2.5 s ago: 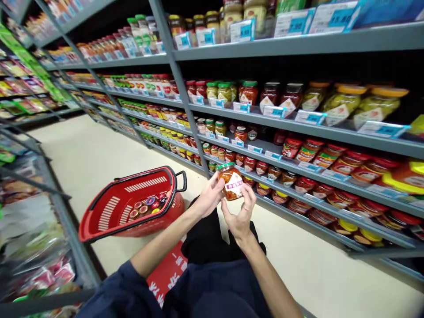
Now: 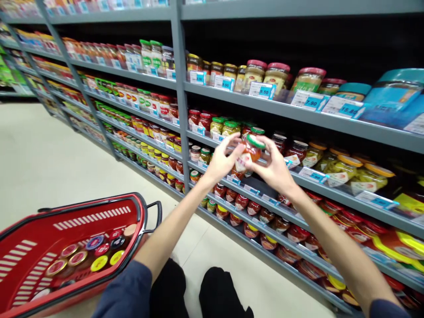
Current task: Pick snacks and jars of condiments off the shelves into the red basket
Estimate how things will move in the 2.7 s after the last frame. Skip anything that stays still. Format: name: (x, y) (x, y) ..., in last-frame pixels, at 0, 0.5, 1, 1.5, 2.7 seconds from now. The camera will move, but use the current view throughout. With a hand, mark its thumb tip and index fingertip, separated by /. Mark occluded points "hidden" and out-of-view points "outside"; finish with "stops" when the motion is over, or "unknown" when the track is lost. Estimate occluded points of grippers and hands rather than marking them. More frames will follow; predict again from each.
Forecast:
green-lidded jar of red chili sauce: (250, 152) (242, 123) (243, 129) (244, 136) (245, 134)
left hand: (245, 146)/(244, 137) (240, 124)/(238, 114) (239, 131)/(239, 124) (235, 136)/(243, 132) (243, 145)/(245, 146)
right hand: (246, 164)/(253, 137) (236, 134)/(243, 112) (239, 139)/(244, 120) (238, 136)/(241, 128) (252, 148)/(252, 149)

